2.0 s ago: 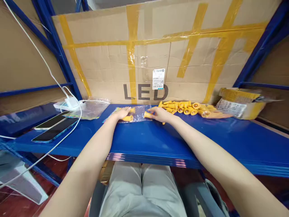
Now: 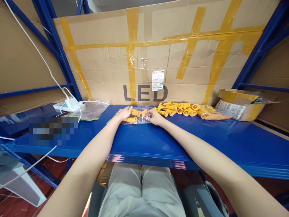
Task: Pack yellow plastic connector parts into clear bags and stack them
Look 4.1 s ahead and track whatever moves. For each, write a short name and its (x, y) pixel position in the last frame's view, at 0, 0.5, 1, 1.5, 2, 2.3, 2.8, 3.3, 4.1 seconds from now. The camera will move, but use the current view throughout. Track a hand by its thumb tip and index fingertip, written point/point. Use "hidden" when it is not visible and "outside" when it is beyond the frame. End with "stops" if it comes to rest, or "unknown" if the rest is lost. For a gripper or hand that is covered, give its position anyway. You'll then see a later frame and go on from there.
yellow plastic connector: (143, 113) (135, 112) (135, 112) (135, 112) (135, 112) (135, 112) (135, 112) (135, 112) hidden
yellow plastic connector: hidden hidden (156, 111) (154, 117) (154, 117) (154, 117) (155, 105) (151, 116) (145, 114)
right hand: (148, 119)/(143, 115) (147, 117)/(142, 114) (155, 113)/(155, 112) (157, 118)/(149, 114) (155, 117)/(150, 116) (155, 116)/(150, 116) (158, 106)/(155, 106) (157, 118)/(155, 118) (153, 114)/(151, 114)

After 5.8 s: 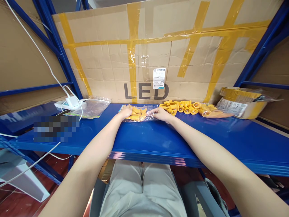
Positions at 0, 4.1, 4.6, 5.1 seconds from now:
right hand: (152, 116)/(146, 116) (149, 113)/(151, 112) (148, 115)/(154, 119) (147, 112)/(151, 114)

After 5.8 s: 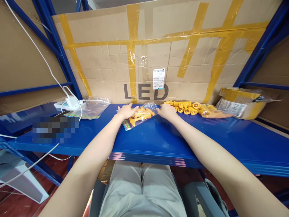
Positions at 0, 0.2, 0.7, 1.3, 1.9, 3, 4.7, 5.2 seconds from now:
clear bag with colorful header, holding yellow connectors: (139, 116) (140, 120) (143, 123) (145, 124) (145, 126) (143, 126) (200, 85) (227, 99)
left hand: (138, 106)/(132, 104) (133, 104)/(132, 109) (135, 108)/(135, 110) (137, 112)/(134, 113) (137, 110)/(135, 110) (131, 112)/(133, 111) (126, 106)/(129, 102) (128, 108)/(131, 104)
right hand: (156, 109)/(159, 111) (155, 112)/(158, 114) (156, 112)/(158, 114) (154, 113)/(156, 113) (155, 111)/(156, 110) (156, 111)/(158, 115) (214, 88)/(214, 86) (223, 106)/(230, 104)

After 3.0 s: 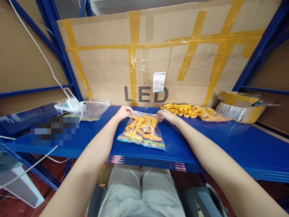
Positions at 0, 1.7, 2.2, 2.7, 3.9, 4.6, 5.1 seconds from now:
clear bag with colorful header, holding yellow connectors: (143, 129) (200, 88) (226, 103) hidden (215, 111) stops
clear bag with colorful header: hidden hidden hidden hidden (96, 110) (96, 109) (117, 100)
left hand: (131, 114)/(133, 114) (126, 108)/(129, 105) (128, 110)/(131, 106) (129, 111)/(131, 107) (119, 114)/(110, 109) (115, 113)/(108, 112) (127, 108)/(130, 104)
right hand: (156, 114)/(158, 118) (214, 92)/(214, 90) (222, 109)/(230, 108) unknown

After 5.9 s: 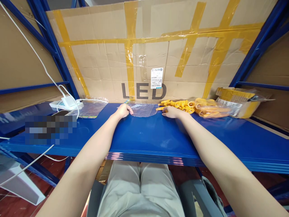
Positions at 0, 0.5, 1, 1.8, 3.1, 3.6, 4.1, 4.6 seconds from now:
clear bag with colorful header: (141, 110) (140, 110) (139, 109) (133, 109) (137, 109) (132, 109) stops
yellow plastic connector: (163, 109) (162, 109) (160, 108) (154, 104) (153, 113) (150, 111) stops
left hand: (126, 113)/(133, 114) (125, 114)/(130, 113) (124, 114)/(128, 113) (124, 114)/(127, 113) (125, 114)/(129, 113) (144, 112)/(139, 117) (140, 114)/(139, 115) (141, 114)/(141, 115)
right hand: (163, 114)/(161, 115) (165, 112)/(163, 109) unknown

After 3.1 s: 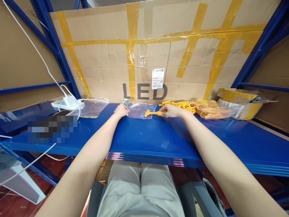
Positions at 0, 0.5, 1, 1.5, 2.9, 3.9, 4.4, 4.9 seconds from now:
clear bag with colorful header: (138, 110) (132, 110) (132, 110) (131, 110) (137, 111) (145, 112) (147, 113) (147, 113)
yellow plastic connector: (155, 113) (151, 112) (149, 113) (149, 113) (144, 114) stops
left hand: (126, 114)/(130, 113) (145, 113)/(140, 117) (141, 114)/(139, 115) (142, 114)/(142, 115) (124, 106)/(119, 107) (131, 103)/(132, 108) (141, 107)/(141, 111) (141, 107)/(141, 112)
right hand: (160, 116)/(159, 115) (153, 114)/(154, 112) (152, 117)/(151, 114) (151, 116)/(150, 114) (150, 119)/(148, 117) (151, 119)/(147, 113) stops

